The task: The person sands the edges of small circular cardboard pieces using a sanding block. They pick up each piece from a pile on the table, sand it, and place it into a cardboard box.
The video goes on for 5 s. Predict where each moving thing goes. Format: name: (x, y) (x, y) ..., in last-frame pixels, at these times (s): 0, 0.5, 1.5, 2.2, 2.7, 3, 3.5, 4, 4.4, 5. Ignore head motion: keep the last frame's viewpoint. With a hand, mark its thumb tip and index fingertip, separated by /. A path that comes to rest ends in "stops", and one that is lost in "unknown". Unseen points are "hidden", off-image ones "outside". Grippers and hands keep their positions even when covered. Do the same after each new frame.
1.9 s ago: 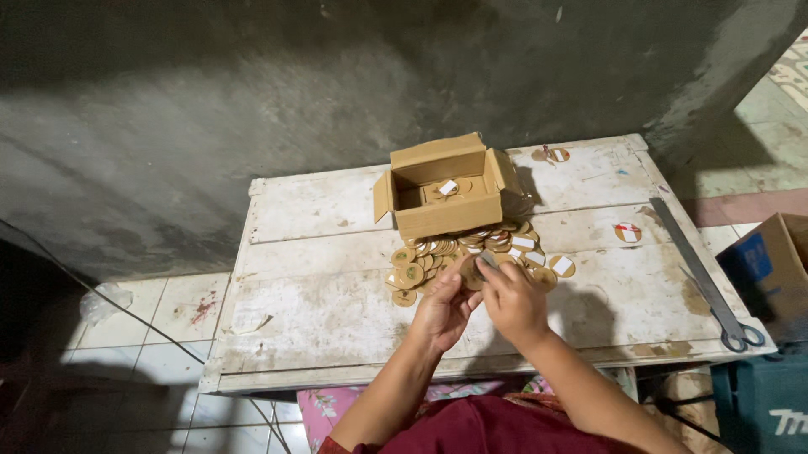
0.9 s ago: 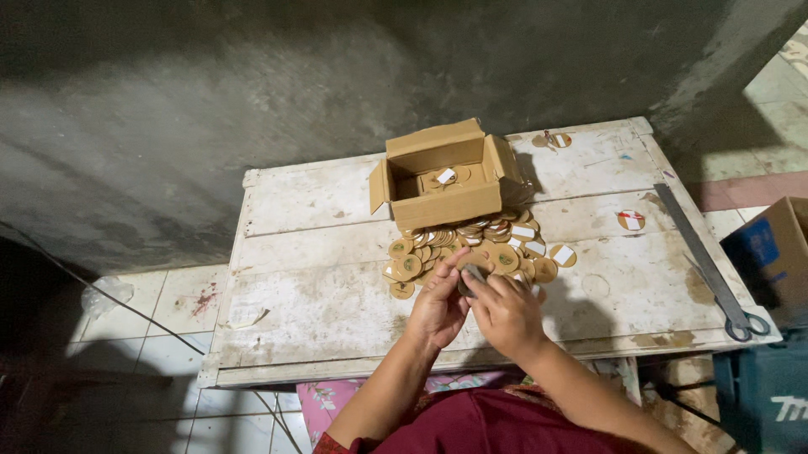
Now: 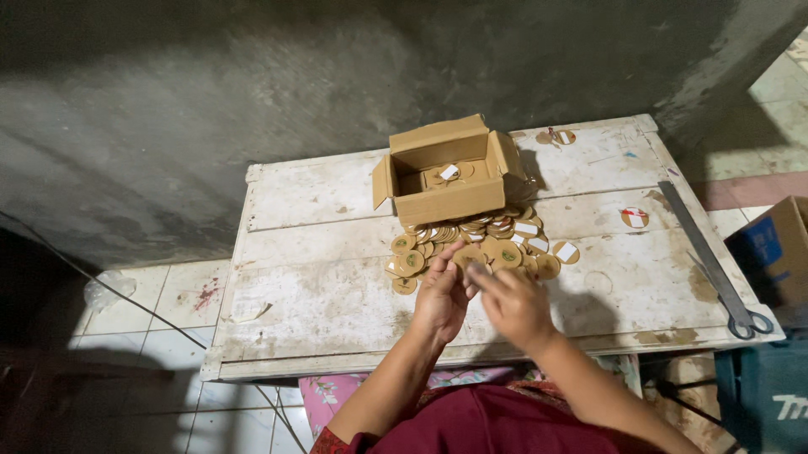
gray sanding block: (477, 271) (483, 265) (483, 257) (485, 255) (480, 262) (486, 257) (471, 271) (486, 255) (491, 259) (492, 256)
left hand: (453, 263)/(458, 242) (462, 264)/(473, 252) (465, 264)/(477, 266) (460, 261)/(481, 251) (467, 263)/(480, 247) (466, 270)/(480, 255) (461, 261)/(478, 243) (460, 253)/(475, 233) (454, 258)/(470, 242) (462, 260)/(462, 237)
right hand: (486, 286)/(469, 273) (482, 277)/(478, 257) (490, 270)/(476, 258) (493, 271)/(480, 256) (487, 277)/(476, 264) (492, 273)/(479, 258) (474, 288)/(461, 272) (491, 272)/(478, 260) (502, 270)/(484, 260) (481, 264)/(478, 252)

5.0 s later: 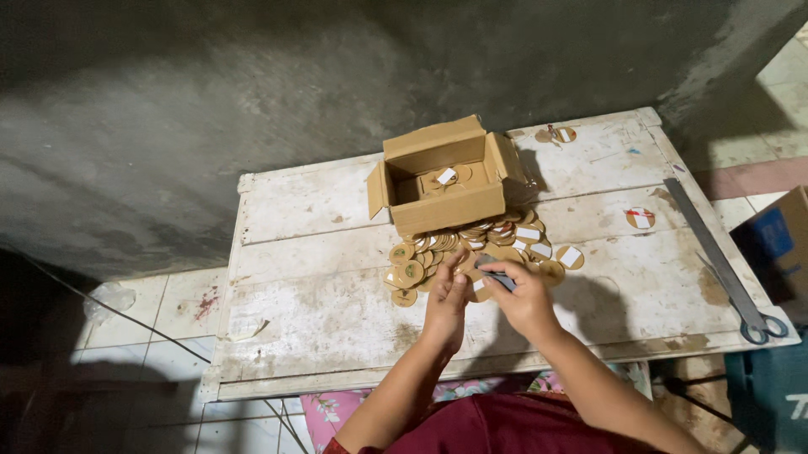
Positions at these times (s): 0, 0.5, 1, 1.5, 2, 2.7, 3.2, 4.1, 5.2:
gray sanding block: (494, 269) (489, 194) (503, 265) (494, 275) (503, 264) (506, 272) (493, 267) (499, 264) (493, 275)
round cardboard piece with white label: (470, 265) (460, 218) (452, 177) stops
round cardboard piece with white label and red print: hidden hidden hidden hidden (459, 269) (492, 293) (481, 283) stops
left hand: (463, 273)/(461, 249) (466, 293)/(469, 284) (470, 269)/(462, 256) (456, 275)/(462, 262) (448, 266)/(447, 257) (482, 285)/(490, 293) (473, 286)/(479, 258) (471, 279)/(479, 258) (464, 277)/(473, 258)
right hand: (482, 277)/(479, 265) (479, 203)/(484, 195) (495, 272)/(493, 264) (489, 282)/(486, 275) (495, 270)/(494, 262) (494, 278)/(489, 269) (498, 282)/(487, 272) (502, 277)/(486, 269) (499, 290)/(487, 283)

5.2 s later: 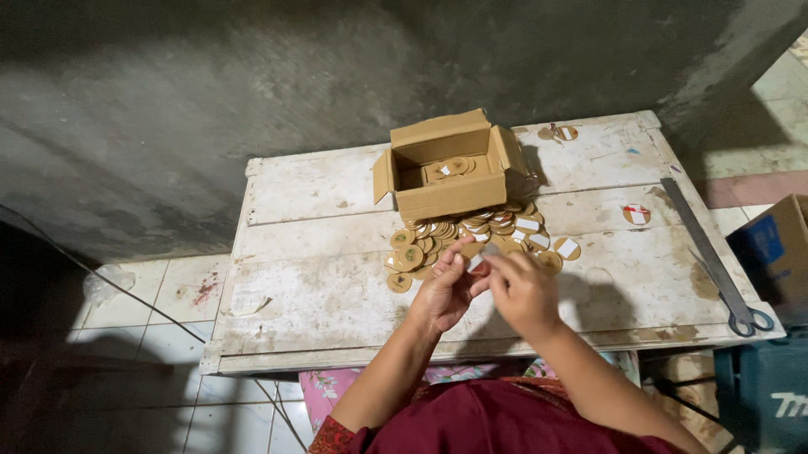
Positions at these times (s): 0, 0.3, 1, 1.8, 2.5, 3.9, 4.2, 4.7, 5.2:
gray sanding block: (491, 253) (476, 267) (492, 252) (485, 255) (487, 253) (497, 247) (497, 248) (489, 254) (475, 274)
left hand: (463, 255)/(472, 238) (463, 249)/(474, 230) (463, 252)/(475, 233) (485, 265)/(487, 234) (487, 267)/(497, 252) (473, 264)/(480, 237) (474, 264)/(476, 235) (468, 257)/(473, 234) (469, 254)/(475, 235)
right hand: (496, 268)/(484, 261) (484, 279)/(471, 270) (501, 265)/(487, 255) (489, 273)/(476, 261) (491, 269)/(475, 259) (503, 265)/(488, 250) (501, 264)/(488, 250) (494, 268)/(482, 258) (484, 283)/(468, 276)

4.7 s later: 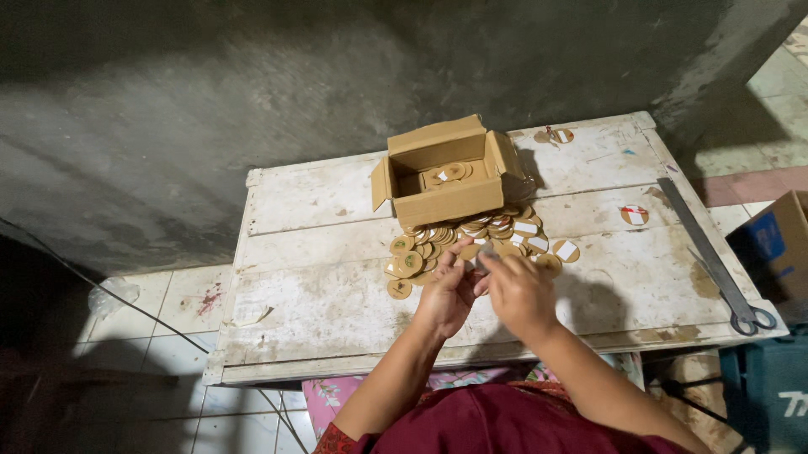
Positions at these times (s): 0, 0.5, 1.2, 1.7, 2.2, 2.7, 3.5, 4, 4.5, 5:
gray sanding block: (486, 257) (472, 278) (480, 266) (471, 275) (500, 257) (470, 283) (488, 248) (475, 263) (487, 252) (487, 250)
left hand: (466, 261)/(470, 237) (465, 258)/(471, 238) (462, 257)/(466, 237) (460, 253)/(465, 234) (463, 257)/(464, 237) (455, 256)/(470, 239) (475, 266)/(485, 244) (474, 269)/(481, 244) (471, 269)/(478, 243) (467, 269)/(472, 242)
right hand: (492, 271)/(480, 261) (482, 286)/(466, 279) (489, 279)/(474, 270) (479, 288)/(465, 282) (486, 262)/(487, 249) (486, 282)/(469, 274) (497, 262)/(481, 250) (485, 276)/(468, 266) (496, 268)/(481, 256) (495, 265)/(481, 253)

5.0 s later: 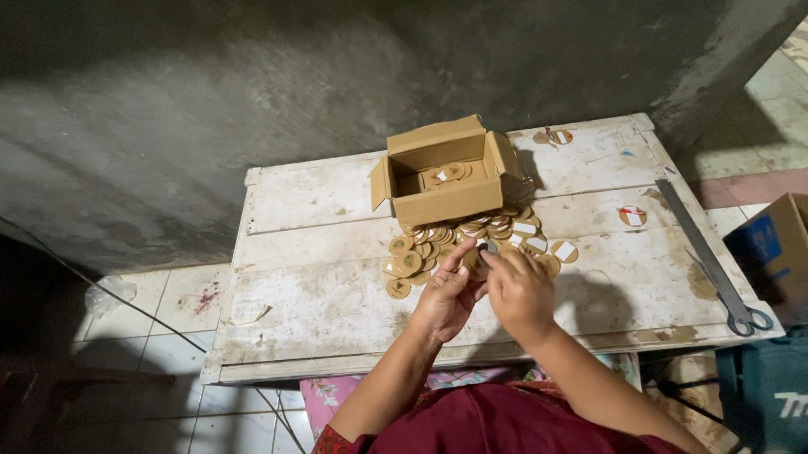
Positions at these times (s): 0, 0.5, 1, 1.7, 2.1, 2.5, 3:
gray sanding block: (487, 251) (473, 268) (473, 271) (485, 258) (490, 259) (492, 258) (483, 266)
right hand: (494, 266)/(481, 253) (484, 281)/(466, 270) (482, 284)/(468, 276) (495, 274)/(480, 264) (498, 274)/(483, 264) (500, 272)/(484, 259) (490, 282)/(474, 270)

